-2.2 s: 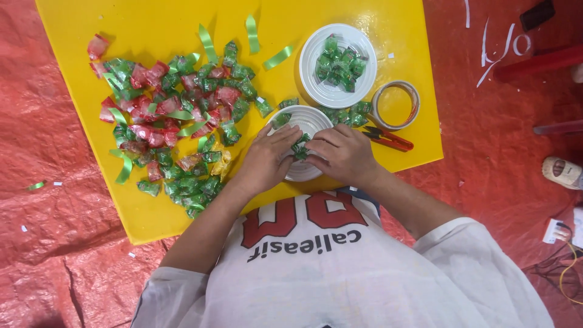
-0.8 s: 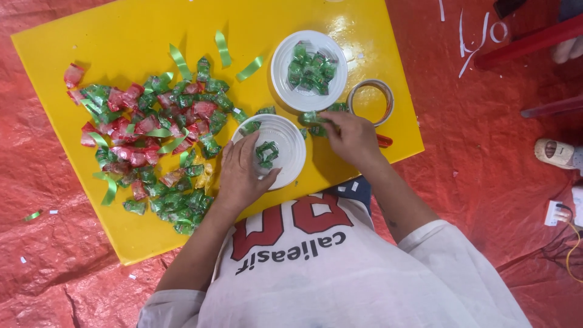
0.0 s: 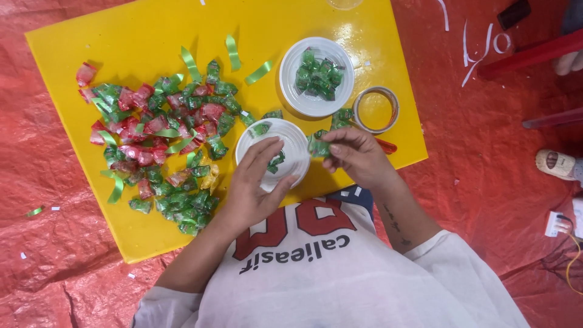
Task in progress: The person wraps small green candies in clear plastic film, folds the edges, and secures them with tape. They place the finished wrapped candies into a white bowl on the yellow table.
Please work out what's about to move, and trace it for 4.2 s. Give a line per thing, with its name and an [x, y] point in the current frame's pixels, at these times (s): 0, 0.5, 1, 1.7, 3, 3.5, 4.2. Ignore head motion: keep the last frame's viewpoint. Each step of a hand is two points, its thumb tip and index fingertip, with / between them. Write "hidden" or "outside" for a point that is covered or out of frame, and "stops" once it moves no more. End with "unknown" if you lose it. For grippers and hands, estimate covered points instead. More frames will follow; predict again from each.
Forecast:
green wrapped candy: [319, 145] [302, 168] [286, 166] [287, 168] [298, 172] [193, 160] hidden
bunch of green wrapped candies: [342, 119] [342, 119] [332, 127] stops
left hand: [293, 175]/[281, 139] [295, 180]/[287, 167] [278, 169]/[284, 154] [280, 176]/[284, 170] [292, 178]/[290, 167] [198, 166]/[190, 160] [227, 160]/[213, 144]
right hand: [332, 147]/[321, 136] [314, 175]/[307, 154] [325, 141]/[323, 126] [326, 140]/[325, 125] [300, 172]/[296, 171] [335, 139]/[339, 131] [331, 137]/[342, 132]

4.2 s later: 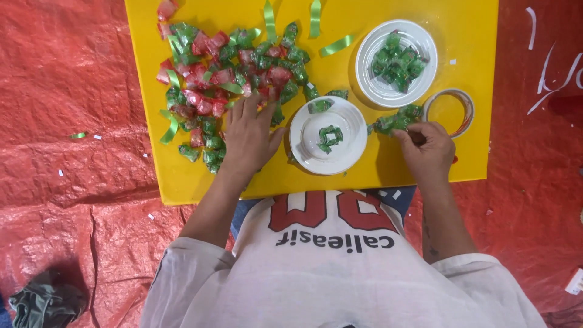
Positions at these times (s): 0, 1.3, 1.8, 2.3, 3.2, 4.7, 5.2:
bunch of green wrapped candies: [398, 120] [391, 120] [400, 110] [373, 126] [394, 121] hidden [393, 87]
left hand: [281, 127]/[272, 107] [264, 115]/[262, 98] [289, 126]/[289, 108] [306, 150]/[304, 133] stops
right hand: [395, 129]/[407, 126] [381, 130]/[385, 116] [367, 133]/[365, 122] [369, 137]/[369, 120] [365, 146]/[393, 116] [367, 135]/[356, 116] [392, 99]/[390, 87]

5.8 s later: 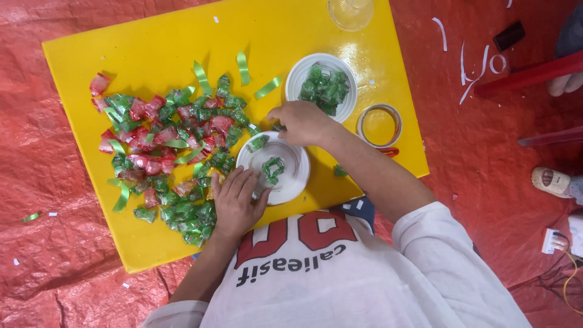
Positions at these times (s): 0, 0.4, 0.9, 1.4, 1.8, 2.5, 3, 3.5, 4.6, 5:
green wrapped candy: [278, 127] [292, 103] [297, 104] stops
green wrapped candy: [341, 170] [341, 170] [341, 170] [333, 166] [336, 109] stops
green wrapped candy: hidden hidden hidden hidden hidden hidden hidden [170, 198] [160, 197] [232, 210]
left hand: [269, 186]/[259, 172] [269, 186]/[260, 173] [269, 187]/[259, 173] [266, 189]/[255, 175] [210, 199]/[200, 193] [180, 181]/[171, 170] [205, 211]/[201, 202] [174, 190]/[176, 184] [159, 202]/[151, 188] [236, 218]/[226, 207]
right hand: [280, 132]/[270, 121] [292, 110]/[287, 107] [339, 122]/[341, 115] [327, 167]/[325, 161] [334, 112]/[341, 98] [329, 131]/[334, 120] [337, 138]/[341, 132] [314, 161]/[313, 155] [202, 216]/[192, 195] [242, 213]/[225, 201]

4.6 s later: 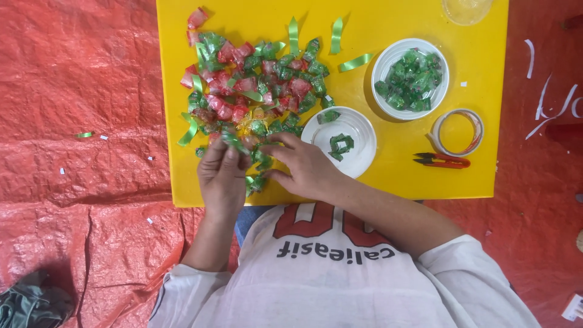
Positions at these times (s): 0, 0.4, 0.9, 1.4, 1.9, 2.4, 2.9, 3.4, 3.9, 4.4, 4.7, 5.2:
roll of white tape: [457, 132] [457, 132] [457, 132] [457, 132] [457, 132] [457, 132] [457, 130] [478, 115] [432, 150] [408, 166] [410, 164] [406, 168]
green wrapped candy: [235, 143] [304, 174] [322, 177] [332, 177] [339, 176] [344, 179] [327, 166] [330, 169] [365, 167] [395, 177] [398, 180] [393, 175]
left hand: [233, 148]/[230, 132] [301, 184]/[296, 170] [319, 185]/[323, 189] [324, 179]/[329, 170] [335, 181]/[337, 171] [350, 185]/[351, 170] [331, 168]/[335, 161] [336, 171]/[341, 164] [366, 173]/[380, 162] [415, 177]/[428, 156] [416, 179]/[427, 163] [409, 177]/[417, 159]
right hand: [267, 173]/[264, 150] [318, 178]/[306, 163] [336, 181]/[328, 169] [344, 179]/[333, 172] [352, 174]/[342, 173] [362, 176]/[353, 175] [432, 135]/[439, 126] [477, 129]/[491, 112] [430, 179]/[475, 144] [407, 194]/[441, 159] [407, 190]/[439, 155] [406, 190]/[438, 155]

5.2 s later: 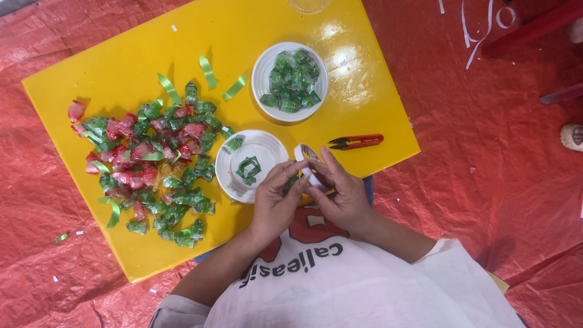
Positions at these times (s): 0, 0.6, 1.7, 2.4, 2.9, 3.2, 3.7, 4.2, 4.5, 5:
roll of white tape: [311, 167] [304, 178] [313, 183] [312, 180] [313, 181] [313, 181] [316, 182] [316, 189] [319, 183] [325, 191]
red thread snips: [357, 141] [357, 141] [349, 153] [347, 182] [339, 184] [339, 184] [342, 184] [351, 123] [343, 129] [343, 129]
green wrapped candy: [290, 182] [294, 181] [298, 189] [297, 187] [299, 188] [299, 189] [301, 190] [301, 191] [303, 191] [295, 195]
left hand: [305, 178]/[306, 158] [309, 179]/[312, 163] [314, 192]/[317, 177] [312, 190]/[317, 175] [313, 191]/[320, 176] [314, 192]/[319, 177] [316, 193]/[321, 178] [318, 198]/[320, 168] [320, 198]/[321, 166] [314, 200]/[312, 170]
right hand: [308, 191]/[317, 149] [305, 204]/[314, 161] [351, 147]/[346, 142] [343, 192]/[337, 174] [336, 189]/[332, 175] [335, 188]/[331, 176] [340, 188]/[335, 175] [345, 128]/[352, 114] [332, 170]/[322, 151] [327, 166]/[318, 164]

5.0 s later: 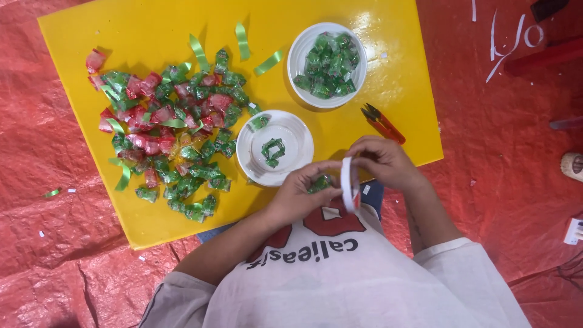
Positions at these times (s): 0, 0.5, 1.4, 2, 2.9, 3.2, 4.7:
roll of white tape: [350, 184] [358, 151] stops
green wrapped candy: [320, 184] [310, 175] [307, 181] [294, 173] [301, 171] [300, 173] [298, 181]
left hand: [340, 192]/[342, 161] [313, 189]/[317, 148] [312, 191]/[310, 149] [300, 176]/[299, 167] [303, 177]/[302, 163] [304, 177]/[303, 165] [306, 184]/[307, 174]
right hand: [352, 160]/[344, 156] [365, 132]/[364, 129] [316, 155]/[314, 160] [312, 171]/[310, 174] [312, 170]/[309, 172] [312, 170]/[310, 172] [308, 181]/[308, 177]

